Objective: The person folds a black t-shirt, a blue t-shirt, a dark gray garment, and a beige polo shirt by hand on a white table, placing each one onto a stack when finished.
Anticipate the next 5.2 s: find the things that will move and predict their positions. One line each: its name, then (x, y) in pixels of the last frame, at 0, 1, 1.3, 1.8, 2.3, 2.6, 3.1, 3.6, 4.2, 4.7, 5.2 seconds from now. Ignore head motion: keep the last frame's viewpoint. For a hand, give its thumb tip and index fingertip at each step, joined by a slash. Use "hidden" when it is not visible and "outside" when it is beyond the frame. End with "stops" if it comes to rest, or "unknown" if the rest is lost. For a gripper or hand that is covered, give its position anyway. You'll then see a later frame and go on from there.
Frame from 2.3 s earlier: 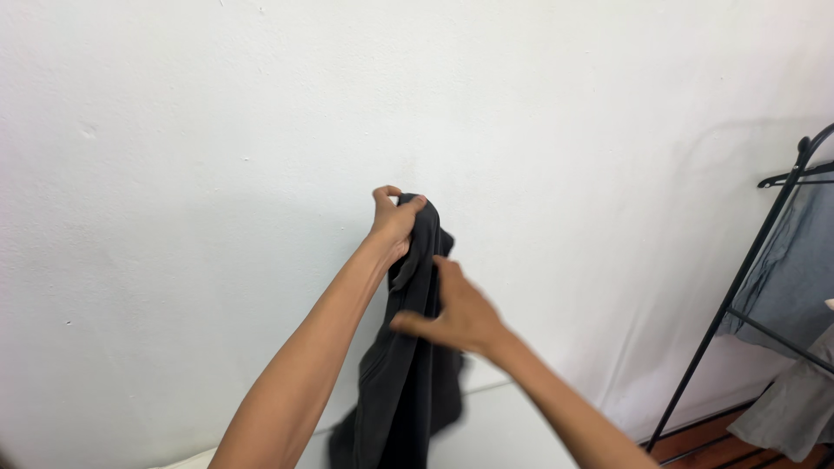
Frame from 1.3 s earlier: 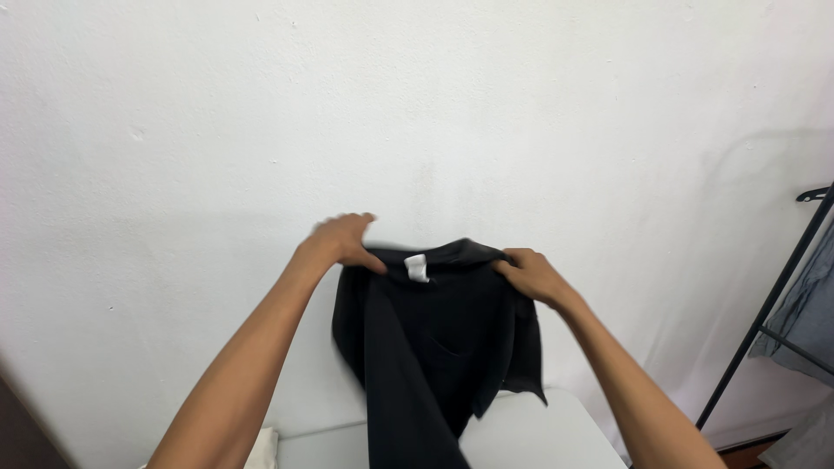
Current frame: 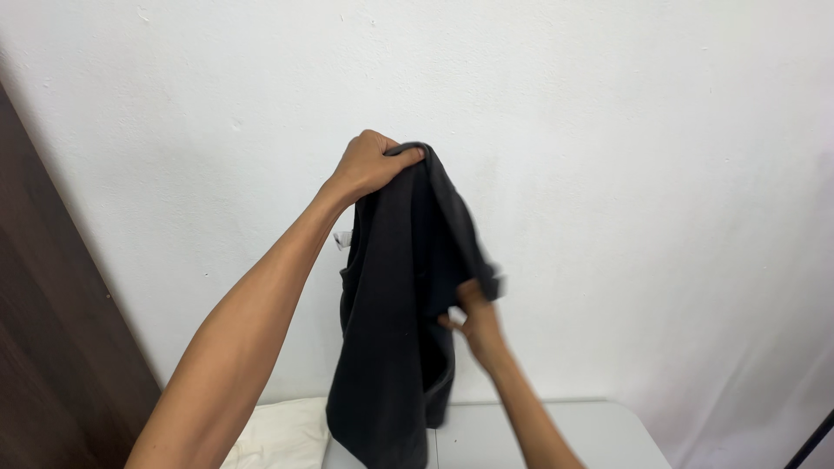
black t-shirt: (401, 300) (399, 316) (411, 330) (470, 352) (498, 454) outside outside (506, 468) (501, 467) (509, 458) (513, 468)
left hand: (420, 162)/(402, 178) (416, 140)/(418, 165) (379, 170)/(368, 187) (373, 252)/(367, 256) outside outside outside outside outside (408, 426)/(401, 425) outside
right hand: (475, 293)/(461, 282) (410, 365)/(423, 343) (518, 403)/(514, 403) (645, 309)/(639, 306) outside outside outside outside outside outside outside

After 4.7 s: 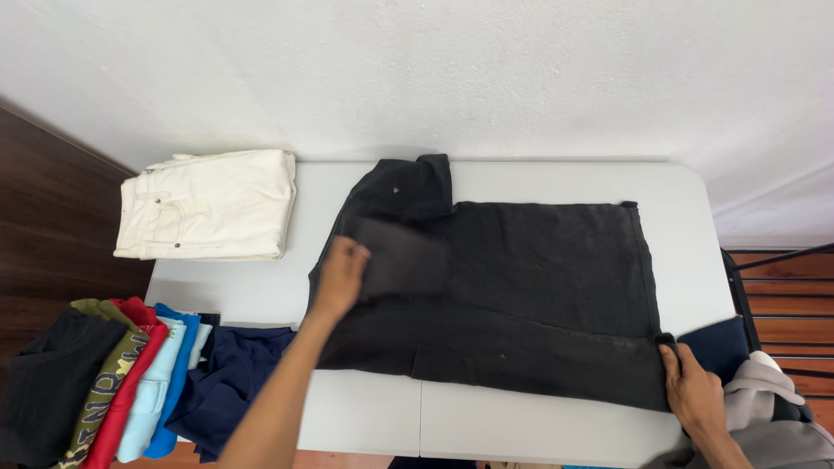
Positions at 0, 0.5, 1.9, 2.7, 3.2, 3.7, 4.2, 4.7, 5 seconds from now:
black t-shirt: (489, 293) (492, 297) (491, 305) (485, 305) (482, 302) (482, 302) (471, 300) (483, 304) (482, 300)
left hand: (367, 254)/(360, 249) (330, 333)/(317, 330) (362, 301)/(339, 294) (342, 299)/(329, 280) (387, 374)/(375, 337) (374, 361)/(367, 327) (373, 369)/(361, 334) (356, 346)/(341, 341) (339, 324)/(327, 312)
right hand: (664, 349)/(669, 360) (661, 357)/(669, 367) (667, 339)/(681, 345) (654, 345)/(683, 337) (537, 374)/(554, 338) (471, 306)/(472, 281) (386, 263)/(383, 250) (406, 362)/(400, 329) (473, 303)/(472, 289)

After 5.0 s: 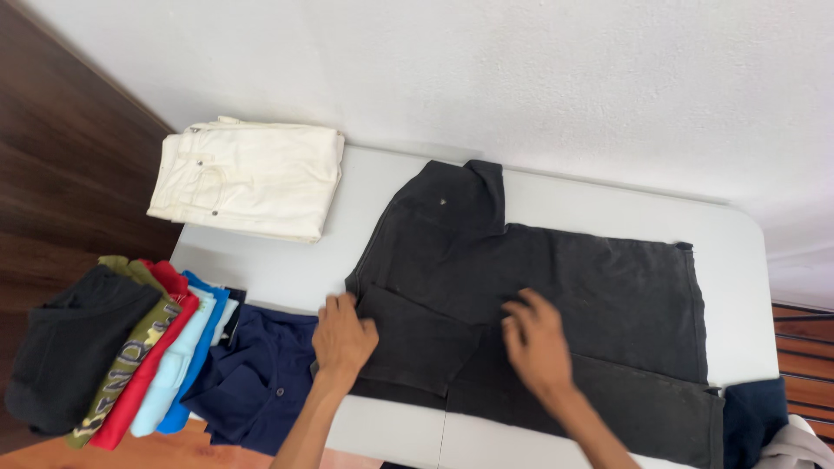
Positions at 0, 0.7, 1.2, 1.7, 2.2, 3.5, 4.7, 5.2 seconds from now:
black t-shirt: (515, 319) (512, 304) (519, 310) (518, 341) (505, 358) (515, 366) (502, 357) (451, 353)
left hand: (363, 321)/(352, 306) (372, 234)/(354, 229) (400, 201)/(379, 195) (358, 264)/(360, 234) (352, 318)/(343, 307) (364, 313)/(354, 314) (451, 358)/(446, 317) (417, 305)/(435, 330)
right hand: (510, 324)/(510, 308) (671, 279)/(700, 279) (656, 269)/(658, 242) (706, 344)/(711, 332) (692, 409)/(693, 391) (444, 330)/(461, 334) (671, 386)/(701, 390) (413, 432)/(422, 368)

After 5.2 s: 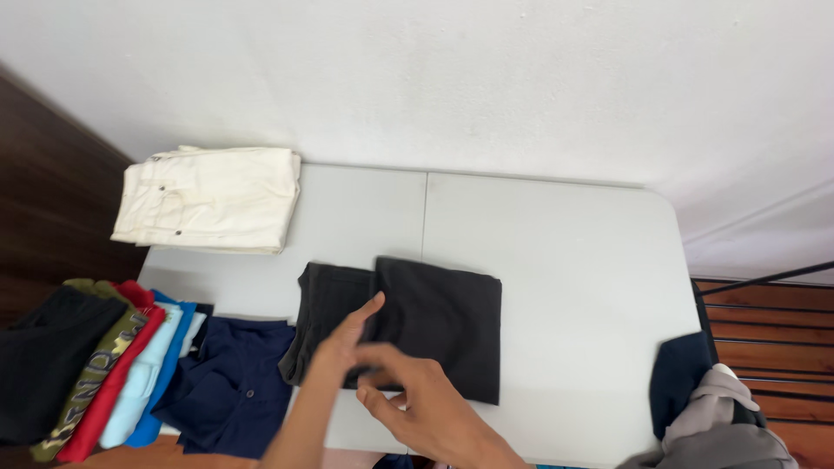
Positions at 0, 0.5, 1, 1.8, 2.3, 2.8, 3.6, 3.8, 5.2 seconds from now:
black t-shirt: (410, 326) (385, 330) (391, 327) (389, 328) (454, 323) (438, 321) (436, 329) (436, 328) (269, 367)
left hand: (382, 293)/(402, 317) (328, 333)/(296, 297) (326, 352)/(298, 332) (373, 335)/(365, 302) (440, 320)/(433, 296) (412, 308)/(420, 311) (430, 317)/(427, 291) (428, 319)/(426, 291) (218, 443)/(239, 427)
right hand: (372, 383)/(377, 330) (426, 378)/(447, 340) (436, 401)/(437, 359) (447, 331)/(482, 316) (505, 311)/(514, 313) (419, 341)/(443, 304) (437, 318)/(444, 291) (443, 313)/(454, 287) (244, 356)/(283, 336)

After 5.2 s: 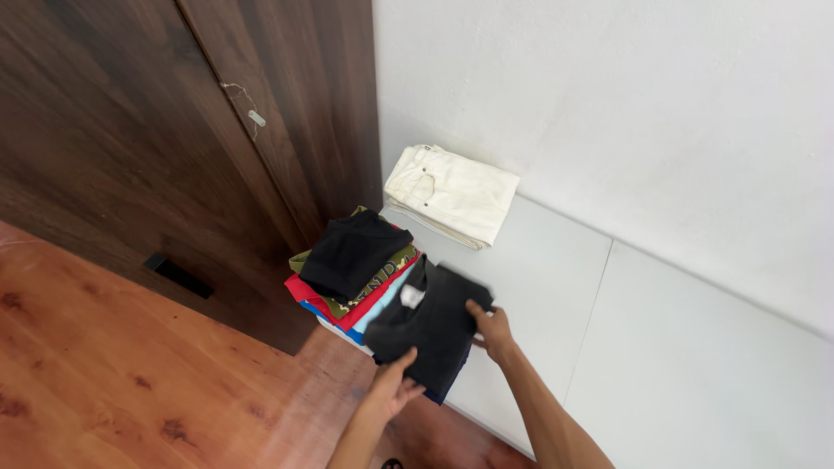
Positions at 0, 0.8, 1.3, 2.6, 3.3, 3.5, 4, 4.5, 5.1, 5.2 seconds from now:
black t-shirt: (430, 323) (403, 282) stops
left hand: (415, 351)/(418, 350) (531, 419)/(530, 424) outside outside outside outside outside unknown
right hand: (470, 299)/(479, 302) (560, 449)/(557, 436) outside outside outside outside outside outside outside outside

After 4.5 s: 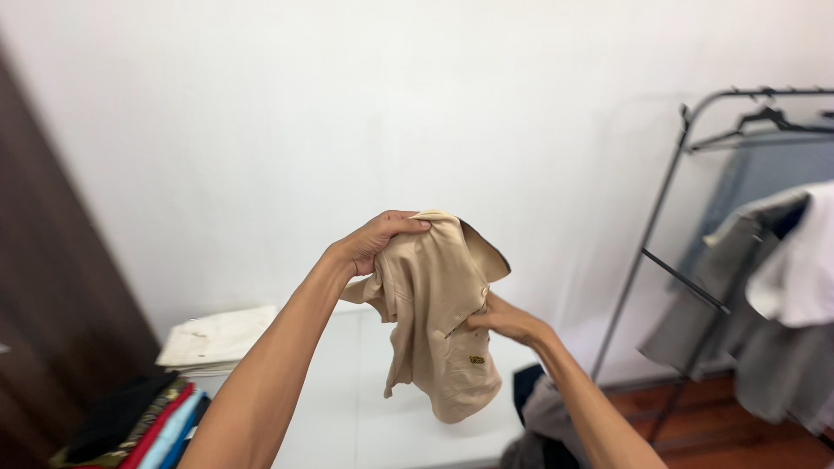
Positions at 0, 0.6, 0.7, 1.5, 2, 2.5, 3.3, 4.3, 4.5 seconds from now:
beige polo shirt: (433, 313) (266, 339) (246, 348) (310, 327) (419, 292) (421, 280) (427, 333) (427, 346) (426, 345)
left hand: (426, 224)/(440, 230) (241, 182)/(264, 188) (205, 179)/(232, 185) (216, 247)/(215, 249) (368, 225)/(371, 233) (364, 237)/(362, 245) (347, 365)/(352, 361) (392, 319)/(395, 309) (398, 312)/(400, 299)
right hand: (463, 326)/(461, 280) (309, 347)/(291, 328) (283, 356)/(277, 334) (378, 251)/(382, 258) (472, 212)/(480, 218) (374, 284)/(375, 284) (484, 381)/(485, 373) (475, 321)/(480, 313) (477, 313)/(480, 310)

